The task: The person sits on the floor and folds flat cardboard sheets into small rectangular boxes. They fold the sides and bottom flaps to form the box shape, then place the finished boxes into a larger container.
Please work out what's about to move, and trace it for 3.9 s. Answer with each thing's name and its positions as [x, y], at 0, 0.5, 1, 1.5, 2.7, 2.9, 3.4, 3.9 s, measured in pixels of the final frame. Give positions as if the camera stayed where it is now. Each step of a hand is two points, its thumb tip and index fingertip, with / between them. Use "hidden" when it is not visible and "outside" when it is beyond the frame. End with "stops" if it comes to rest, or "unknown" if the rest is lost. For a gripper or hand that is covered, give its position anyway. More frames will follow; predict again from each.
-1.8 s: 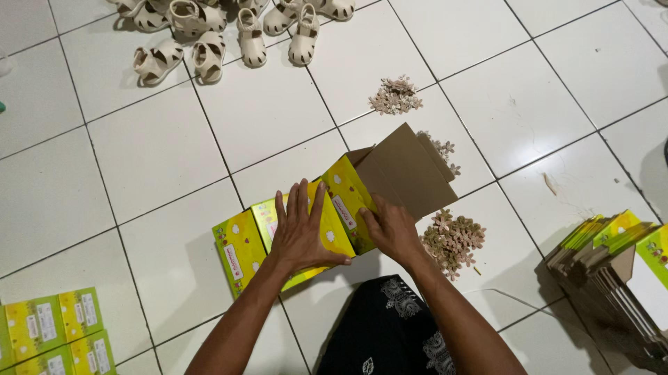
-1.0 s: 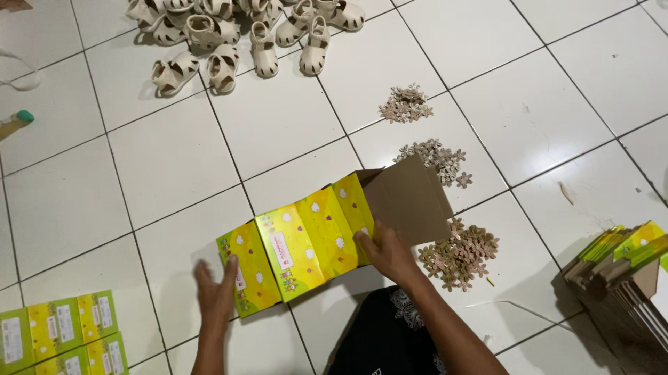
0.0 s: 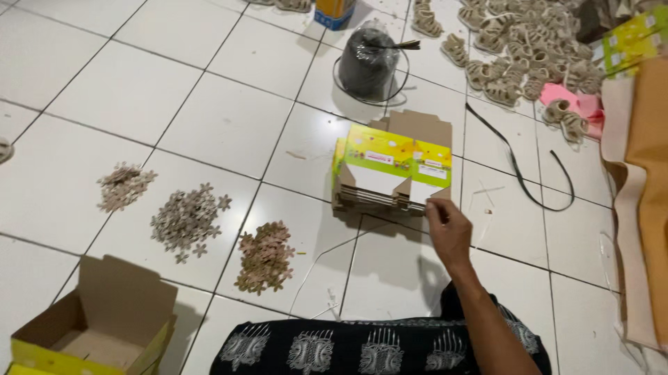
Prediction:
yellow-green cardboard shoe box: [397, 161] [433, 159] [471, 244] [414, 311] [400, 267] [395, 269] [403, 273] [408, 278]
right hand: [418, 208]/[421, 201] [422, 204]/[441, 187] [417, 266]/[407, 273] [396, 286]/[395, 281] [388, 237]/[369, 225] [377, 258]/[350, 234] [376, 270]/[352, 239] [414, 273]/[413, 237]

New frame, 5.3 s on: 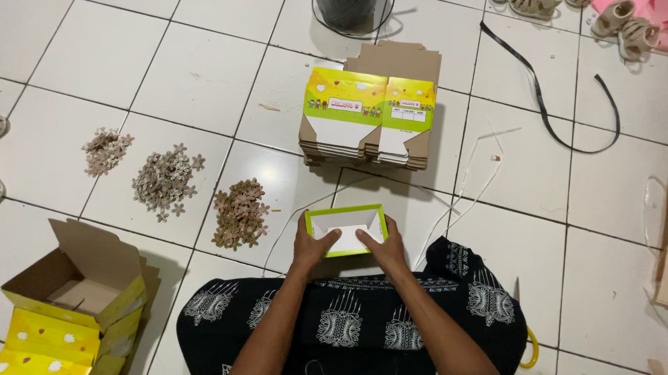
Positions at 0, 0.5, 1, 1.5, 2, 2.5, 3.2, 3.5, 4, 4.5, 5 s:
row of nested yellow-green boxes: [68, 316] [68, 316] [68, 316] [68, 316] [68, 316] [89, 330] [106, 328] [104, 330] [92, 327] [82, 347] [64, 360]
yellow-green cardboard shoe box: [347, 231] [347, 231] [312, 234] [326, 245] [283, 228] [77, 217] [71, 216] [61, 219] [49, 223] [56, 225] [75, 234]
left hand: [342, 229]/[310, 204] [350, 240]/[304, 200] [296, 241]/[295, 218] [297, 266]/[295, 242] [108, 307]/[87, 297] [47, 362]/outside [72, 360]/outside [77, 360]/outside [71, 357]/outside [129, 298]/[102, 282] [122, 307]/[103, 291]
right hand: [355, 231]/[379, 212] [361, 220]/[381, 213] [391, 232]/[364, 229] [348, 264]/[330, 252] [281, 250]/[282, 233] [101, 256]/[87, 245] [78, 257]/[81, 247] [77, 261]/[79, 253] [66, 269]/[62, 259] [60, 267]/[65, 257] [57, 272]/[66, 260]

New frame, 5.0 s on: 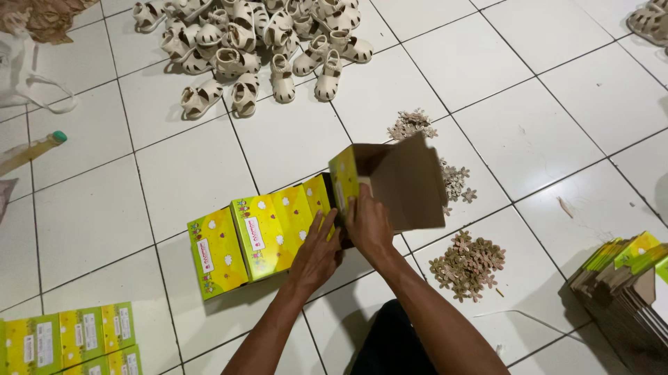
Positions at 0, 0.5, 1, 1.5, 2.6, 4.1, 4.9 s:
row of nested yellow-green boxes: [266, 237] [266, 235] [266, 235] [269, 233] [491, 241] outside outside
yellow-green cardboard shoe box: [381, 187] [381, 187] [375, 189] [371, 194] outside outside outside
yellow-green cardboard shoe box: [652, 276] [652, 276] [652, 276] [652, 276] [652, 276] [652, 276] [659, 291]
left hand: [338, 251]/[339, 229] [338, 255]/[335, 231] [332, 259]/[343, 250] [269, 243]/[254, 228] [496, 277]/[492, 266] outside outside/[659, 265]
right hand: [349, 201]/[356, 196] [349, 223]/[355, 208] [344, 211]/[354, 202] [338, 216]/[343, 208] outside/[618, 343] outside outside

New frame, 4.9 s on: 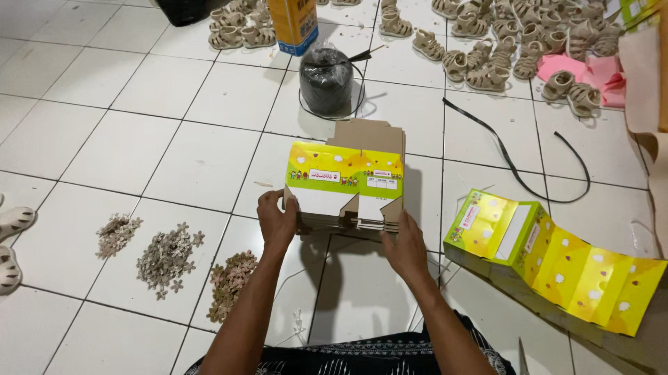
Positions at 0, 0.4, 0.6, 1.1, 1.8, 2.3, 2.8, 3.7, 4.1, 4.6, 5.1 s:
yellow-green cardboard shoe box: [344, 179] [351, 191] [377, 239] [332, 237] [363, 253] [399, 205] [360, 219] [346, 295] [356, 273] [344, 279] [353, 287]
left hand: [297, 193]/[286, 185] [305, 233]/[300, 225] [330, 307]/[321, 295] [332, 308]/[312, 264] outside outside/[316, 363] outside [314, 301]/[316, 274] [322, 297]/[318, 276] [313, 295]/[314, 266] [347, 297]/[324, 247]
right hand: [380, 231]/[405, 206] [386, 246]/[411, 237] [382, 267]/[380, 273] [342, 327]/[347, 293] [378, 299]/[388, 283] [446, 323]/[448, 298] [382, 311]/[390, 289] [360, 308]/[346, 281] [360, 255]/[356, 253] [372, 293]/[333, 274] [368, 295]/[332, 278]

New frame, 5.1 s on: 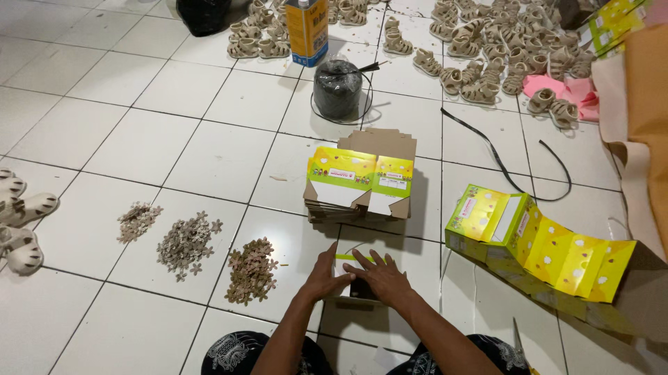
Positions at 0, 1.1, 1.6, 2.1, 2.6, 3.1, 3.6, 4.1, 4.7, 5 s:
yellow-green cardboard shoe box: [358, 279] [361, 277] [360, 283] [360, 283] [364, 285] [343, 286] [383, 285] outside outside outside
left hand: [359, 276]/[337, 233] [359, 279]/[336, 246] [354, 275]/[321, 254] [354, 283]/[339, 262] [365, 311]/[341, 252] [329, 288]/[329, 280] [385, 262]/[395, 268] [552, 331]/[573, 312] [564, 333]/[590, 310] [564, 331]/[590, 313]
right hand: [376, 279]/[343, 264] [364, 279]/[391, 257] [370, 281]/[391, 269] [367, 279]/[390, 266] [383, 270]/[389, 271] [418, 273]/[382, 274] [382, 337]/[380, 330] [641, 365]/[642, 360] outside [667, 342]/[659, 336]

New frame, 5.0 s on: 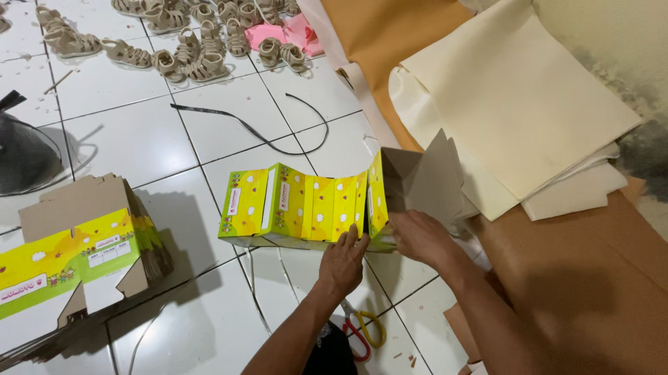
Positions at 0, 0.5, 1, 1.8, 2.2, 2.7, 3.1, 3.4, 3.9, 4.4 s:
row of nested yellow-green boxes: [284, 208] [273, 211] [268, 211] [262, 206] [265, 209] [266, 205] stops
yellow-green cardboard shoe box: [352, 206] [337, 205] [335, 204] [339, 206] [335, 212] [335, 209] [325, 210] stops
yellow-green cardboard shoe box: [402, 196] [389, 190] [393, 196] [400, 204] [393, 210] [391, 210] [383, 204] stops
flat yellow-green cardboard box sheet: [68, 260] [68, 260] [68, 260] [68, 260] [68, 260] [68, 260] [68, 260] [68, 260] [56, 259] [166, 306]
left hand: [356, 263]/[364, 234] [338, 265]/[356, 233] [299, 317]/[301, 289] [248, 243]/[221, 226] [264, 222]/[250, 199] [251, 279]/[232, 252] outside [16, 356]/outside outside outside
right hand: [401, 235]/[397, 233] [389, 229]/[386, 226] [384, 238]/[385, 232] [390, 216]/[390, 218] [386, 226]/[384, 226] [392, 216]/[398, 216] [294, 264]/[295, 254] [164, 282]/[172, 251] [144, 298]/[148, 256] [200, 319]/[217, 298]

